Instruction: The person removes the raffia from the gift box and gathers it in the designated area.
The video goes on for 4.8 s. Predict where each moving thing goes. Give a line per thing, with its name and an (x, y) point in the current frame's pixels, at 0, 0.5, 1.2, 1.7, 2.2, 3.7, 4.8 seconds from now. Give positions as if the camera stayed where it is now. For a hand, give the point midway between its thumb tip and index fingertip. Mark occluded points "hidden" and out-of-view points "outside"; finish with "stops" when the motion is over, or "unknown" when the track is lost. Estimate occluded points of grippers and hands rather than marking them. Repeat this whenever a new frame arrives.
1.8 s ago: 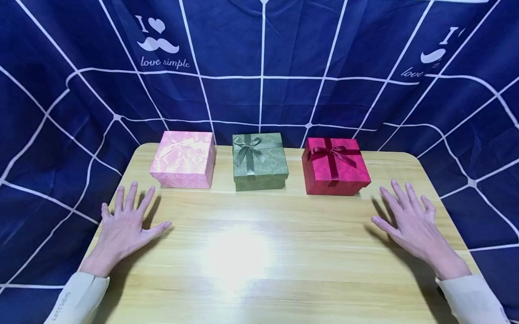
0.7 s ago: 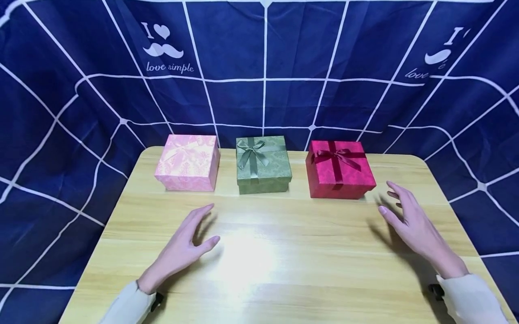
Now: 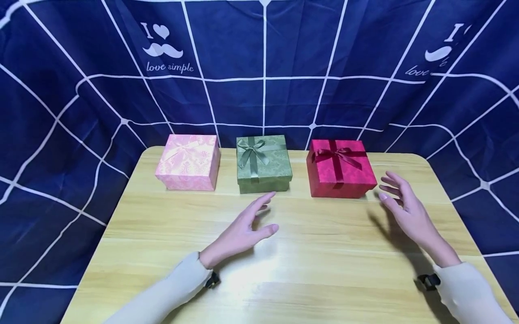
red gift box lid with ribbon bow: (343, 163) (343, 163) (342, 163) (343, 163) (343, 162) (350, 154) (354, 161)
left hand: (284, 209) (321, 190) (331, 162) (327, 158) (326, 154) (330, 146) (329, 154)
right hand: (393, 183) (382, 173) (378, 162) (373, 156) (374, 156) (385, 148) unknown

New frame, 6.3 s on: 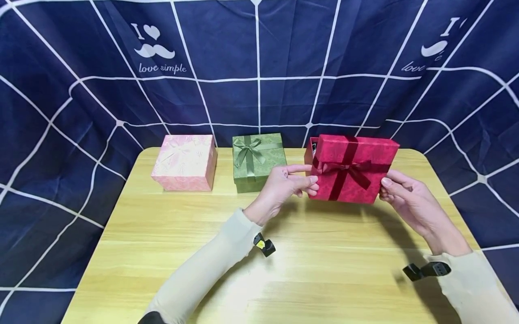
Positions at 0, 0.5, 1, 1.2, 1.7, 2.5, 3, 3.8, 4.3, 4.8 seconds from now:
red gift box lid with ribbon bow: (352, 169) (358, 171) (359, 191) (352, 199) (343, 204) (343, 213) (342, 215) stops
left hand: (324, 173) (322, 176) (321, 177) (321, 183) (320, 198) (326, 212) (324, 210) (324, 214) (326, 212) (319, 201)
right hand: (390, 178) (396, 185) (402, 183) (399, 185) (389, 203) (383, 211) (379, 214) (375, 216) (375, 215) (384, 203)

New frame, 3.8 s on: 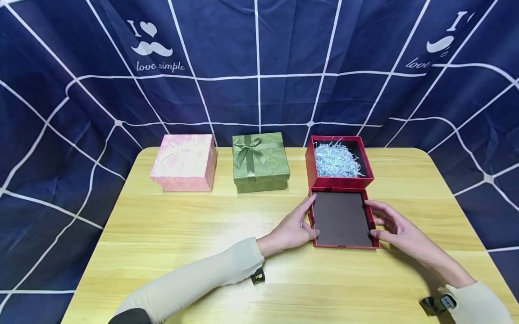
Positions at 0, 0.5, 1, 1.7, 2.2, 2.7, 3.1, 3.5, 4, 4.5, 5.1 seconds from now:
left hand: (326, 214) (328, 213) (321, 202) (327, 175) (333, 165) (335, 157) (336, 155) stops
right hand: (378, 217) (378, 215) (387, 204) (390, 175) (371, 152) (349, 146) (340, 150) (334, 156) (327, 158) stops

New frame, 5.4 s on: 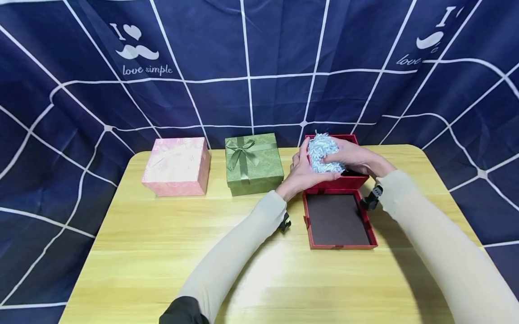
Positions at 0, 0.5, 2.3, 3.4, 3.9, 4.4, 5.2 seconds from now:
bunch of light blue raffia: (324, 154) (331, 151) (402, 141) (389, 159) stops
right hand: (328, 152) (339, 147) (416, 133) (399, 150) (405, 146) (409, 144) (413, 148)

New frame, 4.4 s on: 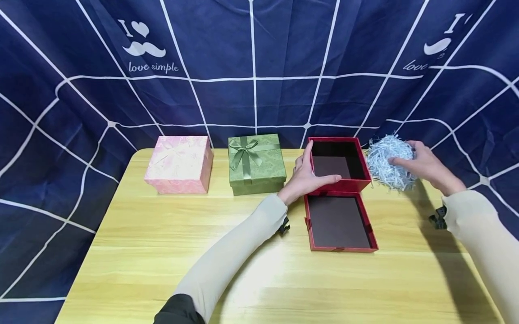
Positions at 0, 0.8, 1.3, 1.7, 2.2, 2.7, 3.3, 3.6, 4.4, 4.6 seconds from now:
left hand: (335, 156) (333, 158) (337, 160) (338, 158) (334, 161) (307, 164) (253, 154) (240, 157) stops
right hand: (412, 149) (416, 153) (424, 153) (422, 155) (409, 156) (390, 157) (366, 159) (351, 154) (298, 156) (291, 152)

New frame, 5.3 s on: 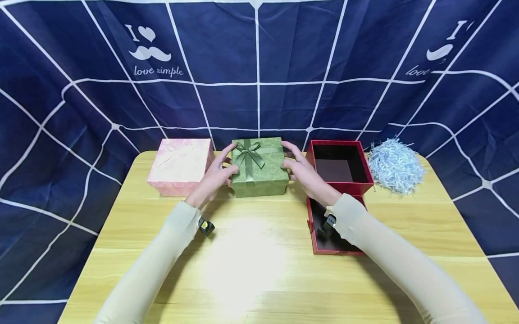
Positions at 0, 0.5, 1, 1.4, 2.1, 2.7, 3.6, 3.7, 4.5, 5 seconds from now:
green gift box lid with ribbon bow: (259, 161) (258, 161) (258, 159) (258, 155) (257, 155) (258, 156) (254, 162) (253, 161) (255, 186) (254, 200)
left hand: (243, 156) (243, 153) (243, 151) (244, 144) (236, 144) (235, 154) (227, 165) (226, 165) (224, 175) (231, 194)
right hand: (290, 153) (290, 154) (290, 152) (291, 147) (293, 144) (297, 155) (298, 164) (299, 166) (299, 176) (296, 193)

